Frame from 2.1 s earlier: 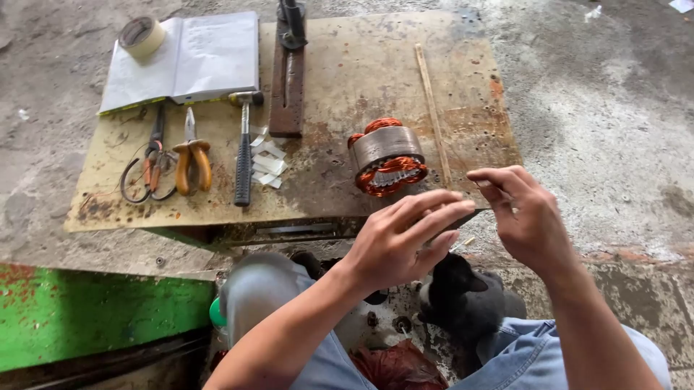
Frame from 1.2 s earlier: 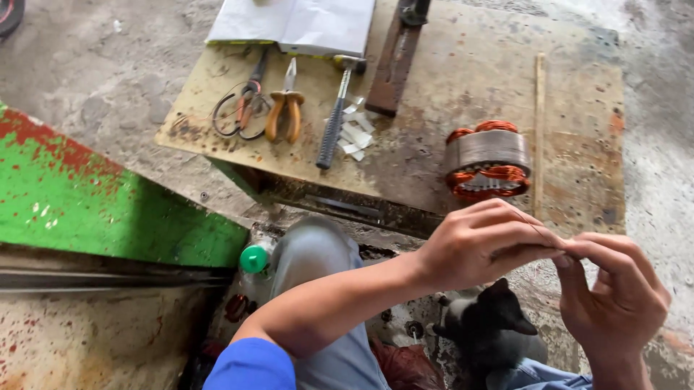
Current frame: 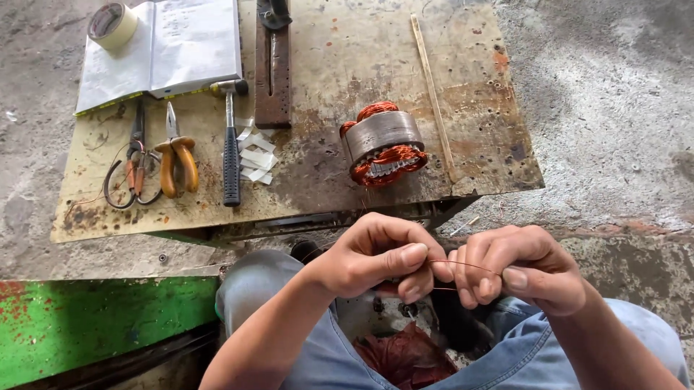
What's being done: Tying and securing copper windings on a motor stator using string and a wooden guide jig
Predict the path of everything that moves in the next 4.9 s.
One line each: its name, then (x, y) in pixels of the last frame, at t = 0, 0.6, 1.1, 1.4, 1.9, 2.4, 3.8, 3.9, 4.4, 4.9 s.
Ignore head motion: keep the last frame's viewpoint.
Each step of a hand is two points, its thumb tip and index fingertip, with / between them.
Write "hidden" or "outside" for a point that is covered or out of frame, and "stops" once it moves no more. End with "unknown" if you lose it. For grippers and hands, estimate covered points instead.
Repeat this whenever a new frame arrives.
motor stator with copper windings: (383, 144) (383, 144) (385, 147) (384, 147) (380, 147) (380, 147) (391, 151) (393, 150) (397, 150) (398, 148)
thin copper wire strand: (455, 262) (437, 210) (412, 201) (413, 194) (402, 190) (391, 200) (428, 172) (428, 171) (432, 173) (434, 172)
left hand: (420, 255)/(448, 271) (300, 100)/(313, 76) (375, 129)/(380, 114) (359, 130)/(371, 127) (374, 124)/(381, 108) (381, 142)/(386, 122) (350, 156)/(354, 143) (348, 155)/(353, 142) (343, 162)/(347, 146) (351, 154)/(355, 133)
right hand: (506, 278)/(487, 300) (493, 207)/(481, 198) (440, 204)/(441, 185) (427, 183)/(433, 166) (412, 174)/(419, 154) (411, 175)/(413, 159) (415, 150)/(406, 142) (413, 150)/(407, 143) (412, 149)/(412, 151) (412, 153)/(411, 152)

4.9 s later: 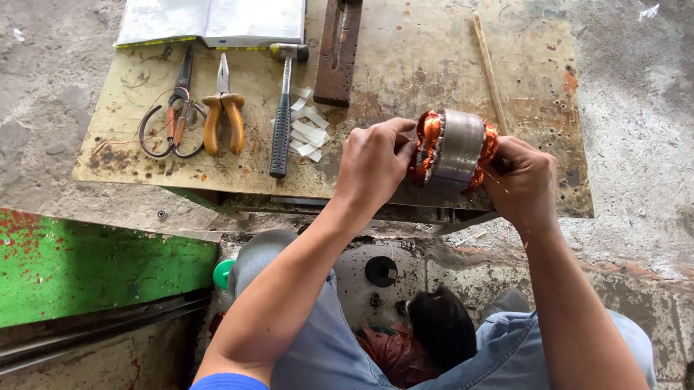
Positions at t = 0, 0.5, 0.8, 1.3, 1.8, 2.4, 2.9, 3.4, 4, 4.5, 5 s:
motor stator with copper windings: (454, 151) (444, 151) (441, 150) (438, 149) (439, 150) (451, 150) (457, 149) stops
thin copper wire strand: (497, 182) hidden hidden hidden hidden hidden (500, 170) stops
right hand: (474, 158)/(474, 158) (470, 153)/(471, 146) (472, 159)/(481, 141) (470, 156)/(477, 143) (474, 154)/(467, 146) (472, 156)/(469, 153) (473, 155)/(474, 157) (479, 154)/(481, 162) (477, 157)/(479, 159) (477, 157)/(475, 155) (463, 151)/(478, 165)

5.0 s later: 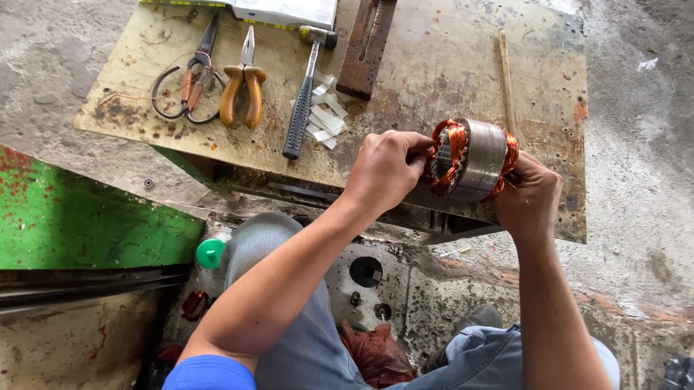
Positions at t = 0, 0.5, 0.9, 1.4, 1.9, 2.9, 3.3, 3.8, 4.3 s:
motor stator with copper windings: (473, 159) (472, 159) (472, 159) (473, 161) (473, 159) (457, 153) stops
thin copper wire strand: (511, 183) (510, 183) (509, 183) (510, 185) (509, 184) (494, 170) (489, 165) stops
left hand: (422, 158)/(436, 142) (423, 159)/(436, 144) (424, 159)/(436, 143) (426, 159)/(435, 143) (426, 157)/(437, 144) (449, 138)/(449, 128) (453, 137)/(450, 129) stops
right hand: (476, 162)/(488, 179) (475, 161)/(484, 176) (481, 163)/(490, 175) (476, 163)/(487, 177) (475, 163)/(487, 177) (490, 172)/(498, 155) (488, 173)/(498, 159) stops

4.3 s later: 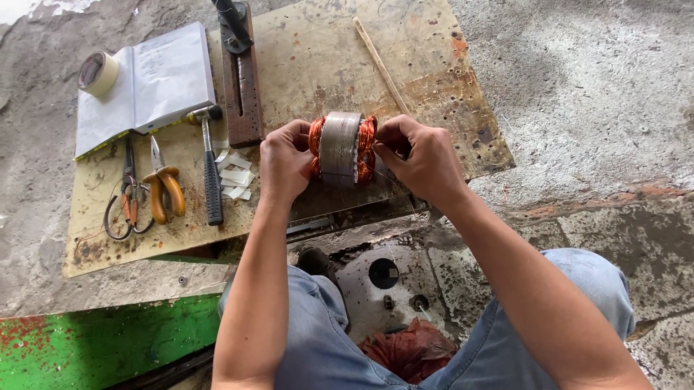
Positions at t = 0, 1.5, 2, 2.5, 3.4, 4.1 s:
slotted wooden jig with gray pipes: (241, 81) (241, 81) (241, 81) (241, 81) (241, 81) (232, 55)
left hand: (333, 137)/(326, 138) (310, 154)/(319, 131) (315, 149)/(323, 133) (315, 156)/(324, 140) (331, 147)/(316, 72) (258, 70)/(189, 42)
right hand: (382, 150)/(379, 139) (378, 154)/(373, 140) (384, 149)/(375, 136) (373, 150)/(372, 145) (467, 152)/(445, 141) (458, 141)/(448, 121)

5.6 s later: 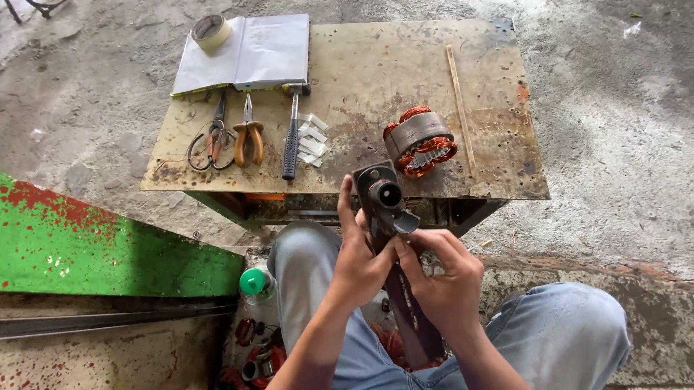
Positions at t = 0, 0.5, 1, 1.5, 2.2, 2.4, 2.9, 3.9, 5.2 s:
slotted wooden jig with gray pipes: (398, 269) (358, 317) (356, 317) (343, 333) (335, 335) (331, 334) (347, 260) (406, 267) (431, 258)
thin copper wire strand: hidden (389, 215) (396, 213) (393, 214) (385, 217) (387, 217) hidden hidden (378, 205)
left hand: (401, 236)/(345, 179) (347, 278)/(317, 228) (349, 293)/(344, 270) (335, 309)/(341, 279) (333, 317)/(332, 292) (333, 318)/(332, 294) (345, 230)/(331, 199) (382, 265)/(384, 220) (418, 260)/(419, 210)
right hand: (400, 244)/(404, 235) (360, 293)/(360, 283) (358, 298)/(358, 289) (344, 318)/(341, 302) (339, 331)/(335, 318) (343, 328)/(334, 321) (378, 241)/(373, 216) (434, 259)/(422, 251) (457, 267)/(452, 258)

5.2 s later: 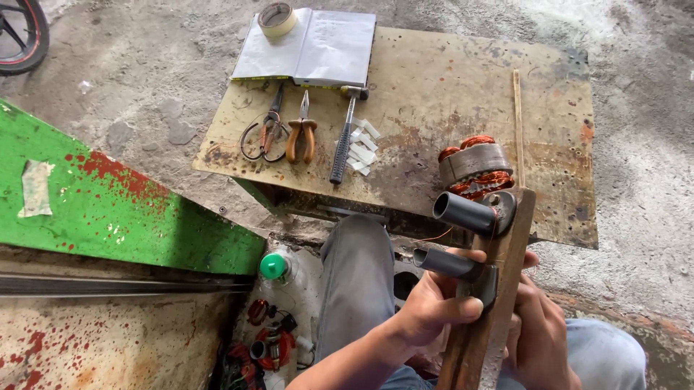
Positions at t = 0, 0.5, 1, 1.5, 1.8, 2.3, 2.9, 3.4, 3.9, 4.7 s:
slotted wooden jig with gray pipes: (486, 303) (514, 308) (495, 290) (487, 303) (481, 307) (457, 289) (453, 274) (471, 268) (495, 260) (530, 299)
thin copper wire strand: (436, 236) (450, 228) (449, 233) (447, 238) (442, 242) hidden hidden hidden hidden hidden
left hand: (478, 307)/(484, 255) (515, 322)/(526, 264) (522, 308)/(516, 244) (474, 285)/(491, 258) (471, 291)/(485, 258) (439, 280)/(459, 250) (425, 259)/(456, 239) (449, 256)/(476, 233) (476, 252)/(502, 232) (522, 287)/(551, 261)
right hand: (506, 313)/(498, 300) (531, 298)/(497, 296) (510, 273)/(490, 270) (509, 300)/(480, 289) (500, 309)/(472, 291) (472, 290)/(469, 288) (459, 287)/(472, 273) (479, 276)/(483, 241) unknown

